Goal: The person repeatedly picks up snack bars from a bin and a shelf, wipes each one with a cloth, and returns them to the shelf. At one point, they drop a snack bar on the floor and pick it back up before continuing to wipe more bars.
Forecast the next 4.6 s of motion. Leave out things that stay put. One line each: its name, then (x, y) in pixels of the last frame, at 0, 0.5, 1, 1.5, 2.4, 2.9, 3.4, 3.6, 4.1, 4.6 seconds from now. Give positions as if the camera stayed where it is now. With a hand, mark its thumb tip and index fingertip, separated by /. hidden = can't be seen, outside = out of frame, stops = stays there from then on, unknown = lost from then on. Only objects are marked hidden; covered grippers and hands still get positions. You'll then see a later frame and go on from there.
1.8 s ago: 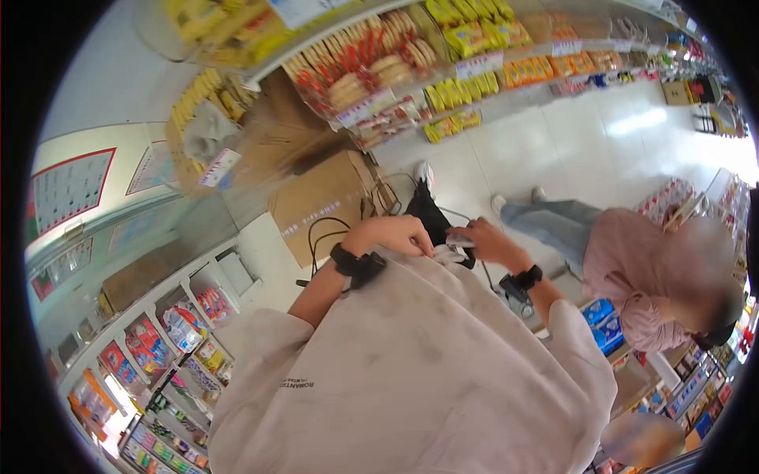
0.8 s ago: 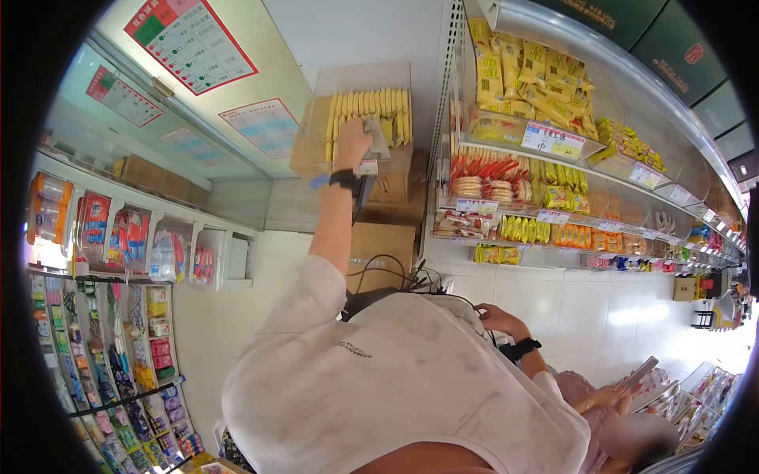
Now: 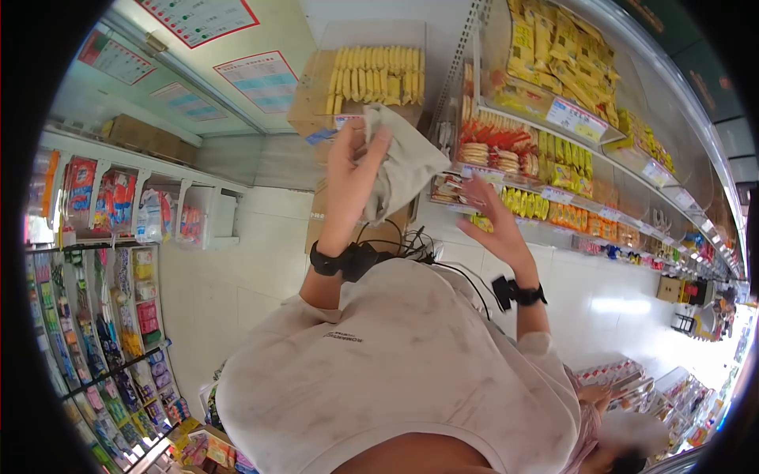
grey cleaning cloth: (401, 160) (462, 157) (403, 193) (397, 197) (447, 180) (446, 176) (458, 172) (456, 170) (428, 146) (456, 147)
yellow wrapped snack bar: hidden hidden hidden hidden hidden hidden hidden (340, 77) (409, 146) (425, 147)
left hand: (390, 134)/(383, 125) (390, 155)/(387, 147) (382, 172)/(397, 157) (385, 176)/(400, 166) (432, 173)/(436, 168) (350, 90)/(342, 88) (347, 92)/(342, 91) (349, 76)/(343, 68) (404, 135)/(402, 116) (413, 141)/(407, 115)
right hand: (459, 221)/(471, 179) (473, 165)/(473, 150) (427, 215)/(415, 191) (420, 222)/(406, 185) (459, 168)/(456, 159) (456, 170)/(456, 158) (474, 170)/(474, 157) (473, 166)/(468, 156) (432, 146)/(424, 124) (456, 156)/(447, 154)

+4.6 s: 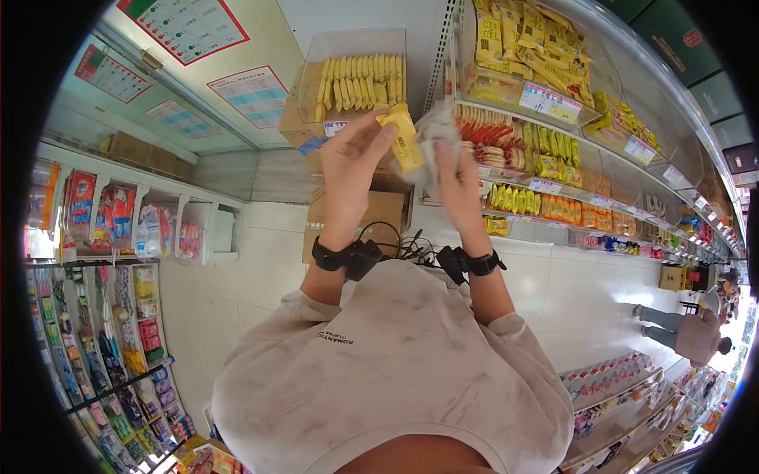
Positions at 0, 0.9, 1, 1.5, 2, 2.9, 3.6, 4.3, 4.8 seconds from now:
grey cleaning cloth: (436, 140) (442, 137) (442, 137) (459, 135) (458, 136) (418, 153) (430, 147) (459, 152) (470, 147)
yellow wrapped snack bar: (403, 137) (417, 160) (413, 164) (426, 144) (437, 142) hidden (401, 128) (391, 129) (446, 144)
left hand: (391, 132)/(385, 110) (426, 164)/(428, 135) (423, 163)/(427, 138) (420, 152)/(415, 130) (429, 156)/(430, 136) (390, 136)/(396, 121) (384, 120)/(392, 112) (368, 119)/(372, 104) (439, 156)/(446, 129)
right hand: (435, 146)/(428, 146) (458, 134)/(439, 121) (457, 129)/(435, 115) (474, 126)/(457, 115) (466, 128)/(452, 117) (424, 150)/(414, 151) (435, 156)/(436, 146) (451, 153)/(444, 146) (467, 144)/(454, 138)

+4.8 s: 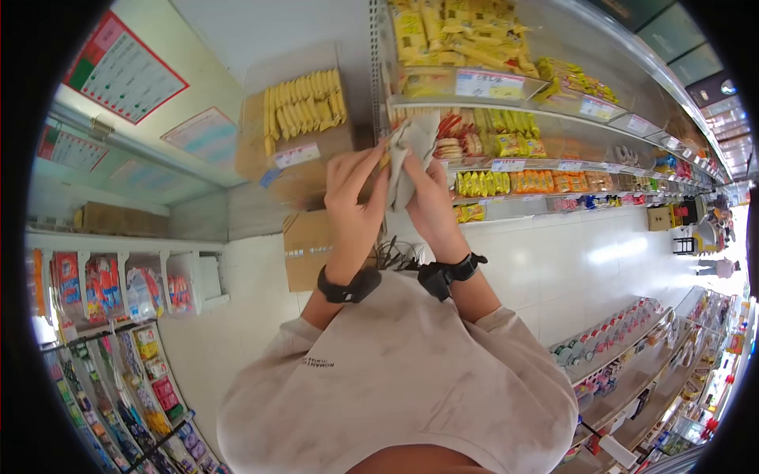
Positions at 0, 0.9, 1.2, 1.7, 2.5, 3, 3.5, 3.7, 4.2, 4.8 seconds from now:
grey cleaning cloth: (413, 152) (481, 168) (507, 160) (497, 171) (496, 179) (446, 162) (421, 126) (401, 126) (369, 138) (383, 170)
yellow wrapped snack bar: (385, 156) (447, 164) (474, 162) (470, 166) (477, 174) (519, 128) (483, 25) hidden hidden hidden
left hand: (382, 170)/(381, 142) (444, 165)/(443, 137) (460, 162)/(457, 144) (486, 165)/(493, 151) (477, 193)/(468, 177) (451, 182)/(436, 155) (431, 144)/(415, 118) (402, 138)/(395, 120) (349, 146)/(355, 131) (353, 174)/(349, 161)
right hand: (408, 150)/(394, 147) (466, 181)/(460, 162) (493, 170)/(486, 158) (491, 173)/(483, 165) (490, 179)/(495, 156) (545, 129)/(552, 113) (493, 7)/outside outside (445, 10)/outside (393, 179)/(386, 159)

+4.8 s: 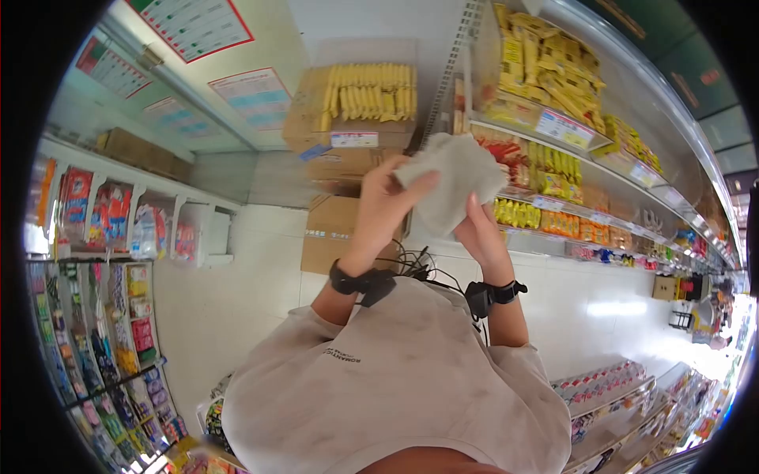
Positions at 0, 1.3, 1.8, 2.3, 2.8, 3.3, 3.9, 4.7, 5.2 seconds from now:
grey cleaning cloth: (453, 180) (478, 190) (440, 148) (433, 174) (460, 173) (438, 172) (438, 171) (448, 176) (450, 176)
yellow wrapped snack bar: hidden hidden (420, 139) (415, 148) (418, 157) (421, 140) (413, 147) (417, 158) (420, 152)
left hand: (428, 176)/(425, 163) (377, 104)/(369, 98) (415, 156)/(414, 144) (412, 162)/(411, 152) (416, 156)/(424, 151) (423, 160)/(416, 139) (402, 140)/(412, 123) (408, 149)/(416, 138) (409, 145)/(404, 127)
right hand: (459, 192)/(454, 170) (491, 188)/(488, 172) (460, 148)/(434, 143) (424, 174)/(426, 165) (451, 190)/(456, 168) (446, 168)/(445, 147) (457, 166)/(448, 152) (447, 180)/(452, 165) (446, 179)/(444, 165)

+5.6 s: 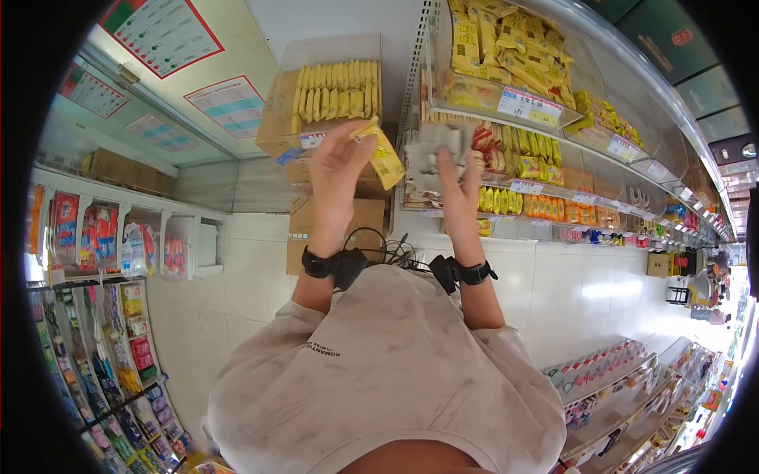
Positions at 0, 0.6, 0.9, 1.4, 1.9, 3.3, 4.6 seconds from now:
grey cleaning cloth: (433, 158) (428, 157) (437, 156) (437, 160) (440, 158) (429, 161) (490, 175)
yellow wrapped snack bar: (382, 155) (401, 162) (407, 163) (405, 169) (412, 137) (410, 133) (459, 178)
left hand: (372, 140)/(367, 122) (402, 158)/(397, 134) (411, 161)/(405, 140) (413, 175)/(418, 147) (407, 161)/(401, 134) (412, 153)/(406, 129) (461, 176)/(461, 138)
right hand: (435, 157)/(439, 142) (428, 148)/(418, 143) (430, 151)/(434, 138) (430, 150)/(425, 144) (465, 142)/(445, 131) (420, 168)/(430, 133) (482, 166)/(479, 157)

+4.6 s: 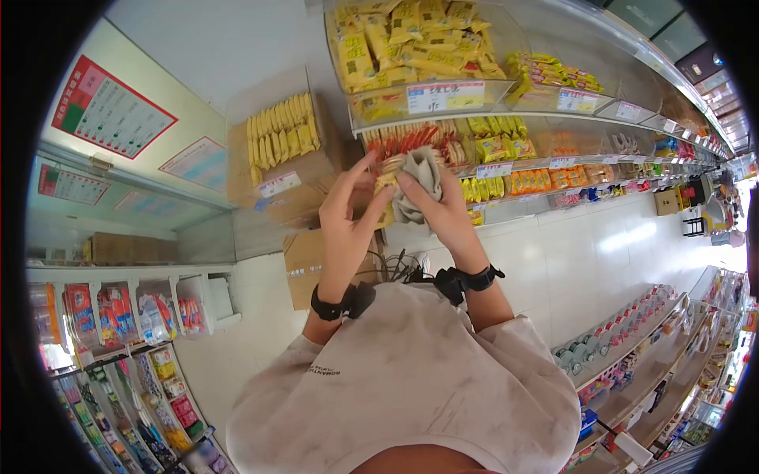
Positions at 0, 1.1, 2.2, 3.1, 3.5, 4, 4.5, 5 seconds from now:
grey cleaning cloth: (419, 184) (503, 159) (508, 86) (335, 204) (342, 186) (317, 212) (348, 189) (353, 201)
yellow wrapped snack bar: (385, 198) (491, 120) hidden hidden hidden hidden hidden hidden
yellow wrapped snack bar: hidden hidden hidden hidden (269, 145) (283, 199) (292, 178) (310, 181)
left hand: (388, 195)/(375, 157) (472, 161)/(473, 129) (346, 114)/(349, 95) (286, 150)/(280, 147) (268, 160)/(267, 150) (282, 207)/(291, 202) (286, 182)/(297, 175) (295, 180)/(312, 182)
right hand: (404, 178)/(404, 168) (486, 147)/(486, 130) (498, 81)/(501, 50) (320, 195)/(324, 182) (338, 175)/(339, 166) (301, 217)/(307, 201) (344, 179)/(340, 173) (339, 197)/(341, 184)

